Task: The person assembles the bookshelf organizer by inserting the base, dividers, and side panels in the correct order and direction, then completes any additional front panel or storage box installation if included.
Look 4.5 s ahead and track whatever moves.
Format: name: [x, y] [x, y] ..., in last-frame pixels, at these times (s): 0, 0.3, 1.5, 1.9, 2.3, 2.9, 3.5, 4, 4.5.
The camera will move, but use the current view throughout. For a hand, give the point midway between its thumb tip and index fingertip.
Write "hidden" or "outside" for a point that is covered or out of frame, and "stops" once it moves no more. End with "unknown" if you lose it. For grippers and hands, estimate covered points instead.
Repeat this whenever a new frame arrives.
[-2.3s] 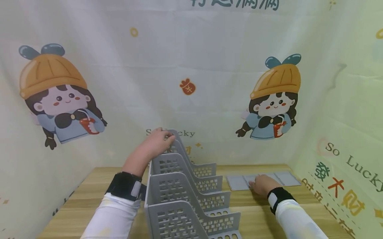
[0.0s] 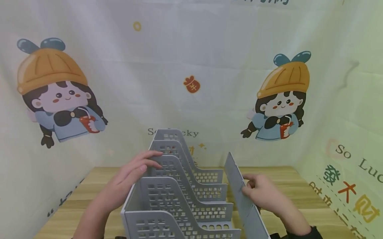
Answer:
long gray front panel: [244, 201] [240, 200] [239, 201] [238, 201] [237, 201] [238, 202] [238, 201] [237, 201] [238, 206]
right hand: [233, 178] [229, 180] [226, 180] [226, 175] [223, 178] [225, 177] [224, 177] [223, 162] [209, 158]

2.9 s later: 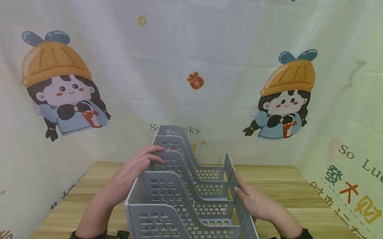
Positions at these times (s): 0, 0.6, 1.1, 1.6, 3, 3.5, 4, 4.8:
long gray front panel: [239, 199] [238, 199] [238, 198] [238, 204] [235, 209] [236, 209] [234, 207] hidden
left hand: [155, 159] [157, 160] [157, 160] [157, 160] [157, 159] [156, 159] [164, 191] [138, 152]
right hand: [226, 175] [226, 175] [225, 160] [211, 155] [207, 164] [209, 165] [212, 170] unknown

